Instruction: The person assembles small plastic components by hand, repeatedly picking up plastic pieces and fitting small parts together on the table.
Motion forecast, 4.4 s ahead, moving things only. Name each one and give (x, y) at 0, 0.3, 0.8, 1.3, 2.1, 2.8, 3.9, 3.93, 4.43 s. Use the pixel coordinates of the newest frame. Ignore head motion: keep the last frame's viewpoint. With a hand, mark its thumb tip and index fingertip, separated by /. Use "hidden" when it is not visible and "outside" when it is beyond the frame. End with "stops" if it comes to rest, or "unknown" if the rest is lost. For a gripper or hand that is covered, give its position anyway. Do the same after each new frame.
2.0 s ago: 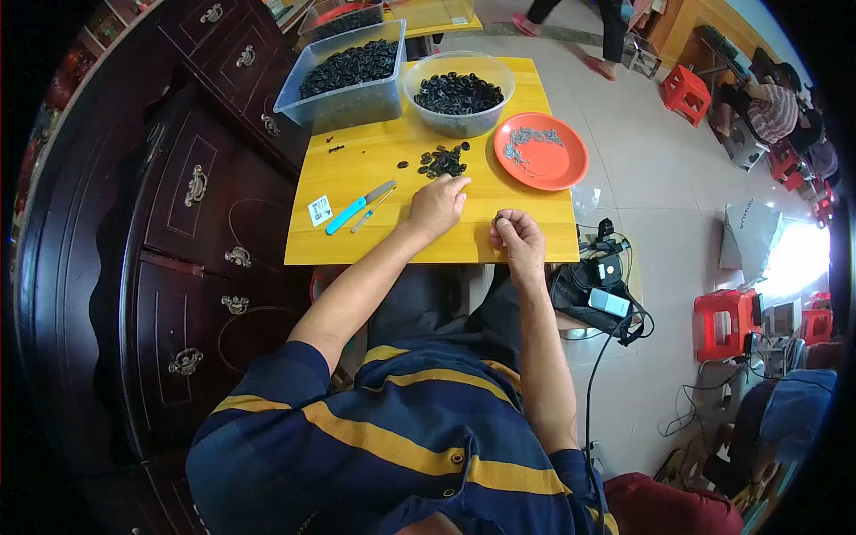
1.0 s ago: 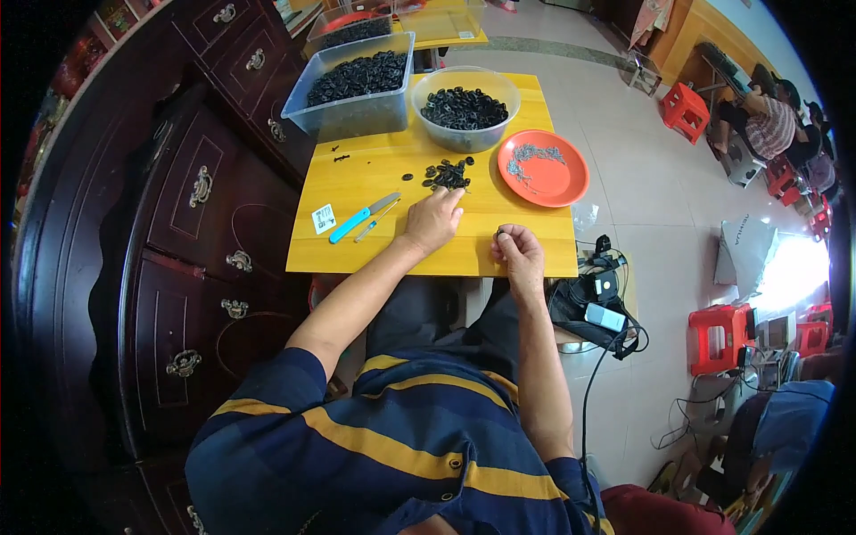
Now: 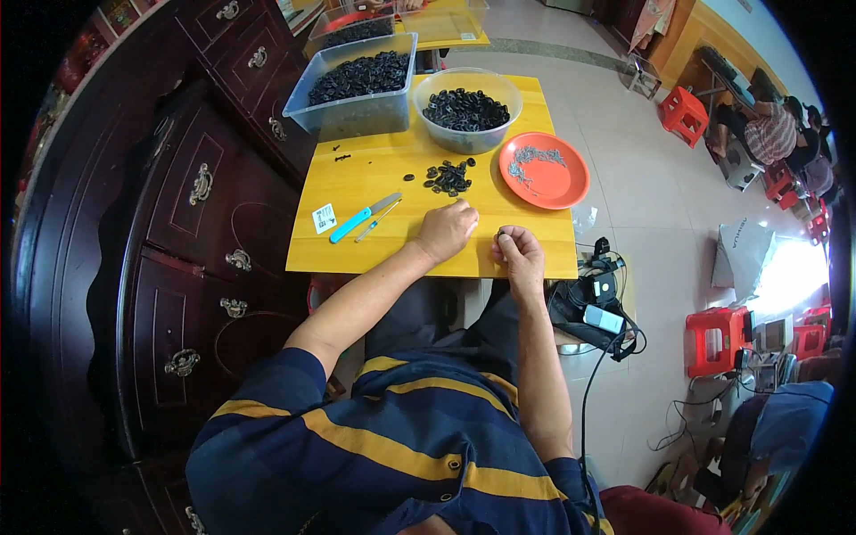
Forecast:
small black plastic insert: (499, 233) (501, 232) (477, 231) (478, 233) (478, 232) (475, 233) hidden hidden hidden
left hand: (476, 223)/(472, 222) (472, 228)/(467, 223) (447, 236)/(447, 235) (456, 234)/(461, 231) (466, 230)/(470, 214) (467, 230)/(471, 215) (412, 178)/(411, 174) (417, 180)/(416, 175) (464, 217)/(467, 212)
right hand: (502, 235)/(502, 231) (503, 235)/(501, 231) (478, 233)/(478, 230) (482, 232)/(481, 228) (479, 234)/(482, 227) (475, 237)/(479, 231) (497, 226)/(496, 221) stops

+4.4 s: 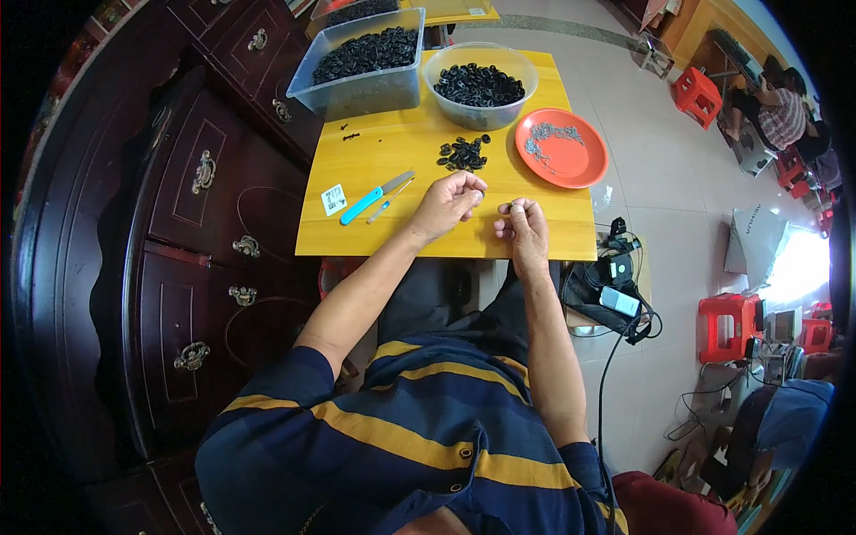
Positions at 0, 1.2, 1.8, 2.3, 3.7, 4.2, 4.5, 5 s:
left hand: (480, 195)/(484, 190) (485, 210)/(495, 194) (486, 209)/(501, 200) (502, 220)/(510, 194) (501, 220)/(506, 196) (501, 220)/(502, 204) stops

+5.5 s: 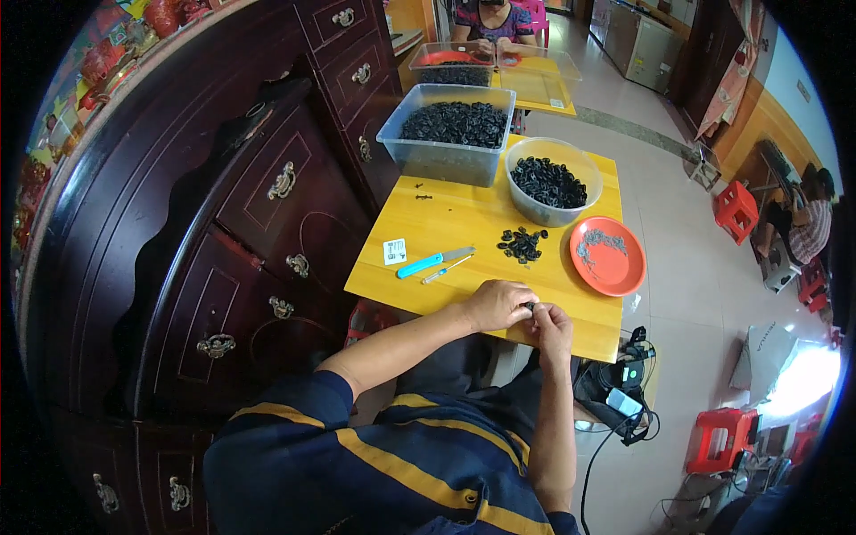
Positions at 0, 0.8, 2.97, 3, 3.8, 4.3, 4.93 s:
small black plastic insert: hidden hidden (520, 280) (523, 284) hidden hidden (551, 302)
left hand: (531, 313)/(533, 302) (502, 239)/(506, 230) (515, 275)/(511, 271) (518, 280)/(514, 278) (525, 258)/(524, 257) (531, 257)/(527, 257) (541, 293)/(541, 291)
right hand: (540, 303)/(533, 309) (535, 306)/(530, 313) (534, 306)/(529, 310) (535, 306)/(531, 308) (549, 304)/(548, 308) (549, 304)/(548, 307) (553, 304)/(554, 302)

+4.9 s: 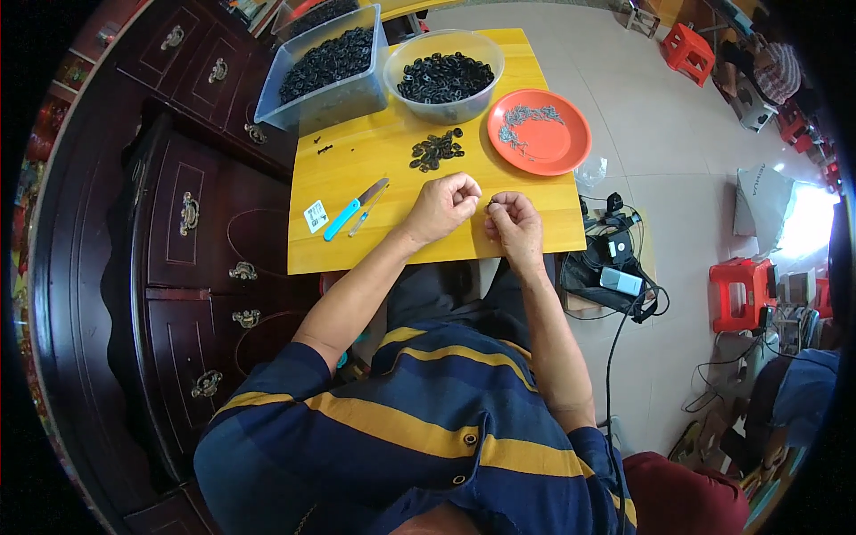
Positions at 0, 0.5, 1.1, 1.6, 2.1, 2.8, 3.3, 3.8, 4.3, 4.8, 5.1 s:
black oval plastic shell: hidden hidden hidden hidden hidden hidden (420, 172) (428, 173) (484, 211) (508, 235) (504, 238)
small black plastic insert: (491, 203) (494, 206) (492, 206) (488, 208) (493, 207) (500, 205) (500, 203) (503, 199) (512, 191) (519, 189) (522, 187)
left hand: (473, 199)/(473, 196) (479, 203)/(483, 190) (482, 203)/(485, 188) (480, 204)/(483, 191) (461, 197)/(467, 183) (419, 168)/(416, 163) (419, 175)/(415, 166) (421, 179)/(418, 170) (483, 210)/(487, 201) (503, 239)/(512, 228) (500, 241)/(503, 233)
right hand: (493, 205)/(494, 202) (495, 207)/(495, 203) (494, 209)/(494, 205) (489, 211)/(489, 210) (497, 206)/(498, 207) (504, 202)/(503, 200) (500, 206)/(500, 198) (504, 201)/(501, 199) (518, 191)/(512, 190) (523, 188)/(513, 186) (528, 188)/(518, 186)

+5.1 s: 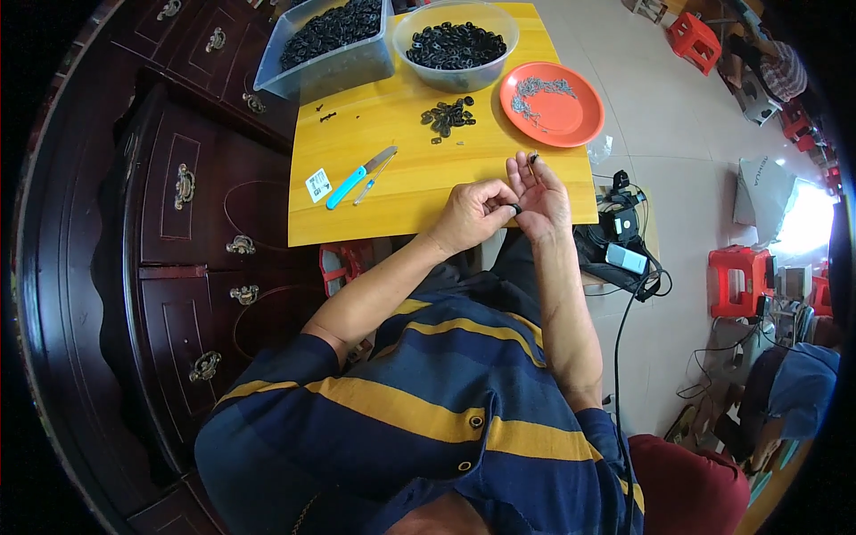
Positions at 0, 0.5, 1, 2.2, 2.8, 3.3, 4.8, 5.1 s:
black oval plastic shell: (516, 209) (505, 197) (512, 209) (486, 172) (485, 174) (488, 180) (493, 173) (493, 173)
small black plastic insert: (534, 158) (522, 164) (524, 161) (497, 176) (495, 178) hidden hidden hidden
left hand: (511, 211)/(515, 204) (503, 199)/(507, 185) (508, 216)/(517, 202) (485, 181)/(490, 165) (484, 184)/(489, 167) (484, 187)/(493, 173) (495, 182)/(496, 161) (495, 180)/(495, 162)
right hand: (540, 159)/(529, 157) (532, 165)/(524, 163) (531, 162)/(522, 159) (503, 177)/(497, 179) (501, 178)/(496, 180) (498, 181)/(492, 181) (505, 171)/(502, 175) (507, 172)/(504, 174)

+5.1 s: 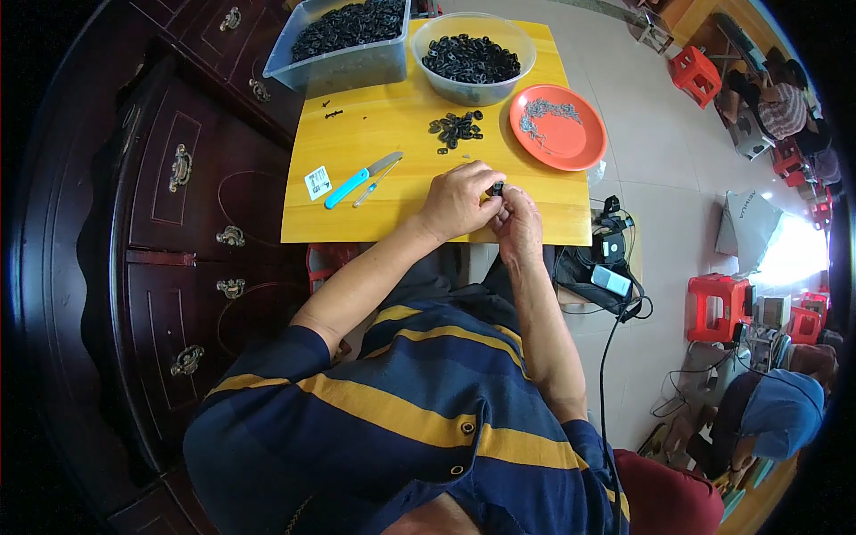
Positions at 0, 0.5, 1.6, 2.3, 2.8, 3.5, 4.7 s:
small thin screwdriver: (372, 189) (372, 189) (372, 189) (372, 189) (388, 187) (412, 185) (444, 179)
left hand: (498, 196)/(500, 178) (497, 193)/(498, 174) (488, 191)/(494, 168) (474, 189)/(478, 169) (416, 188)/(412, 175) (409, 192)/(405, 193) (454, 185)/(450, 185)

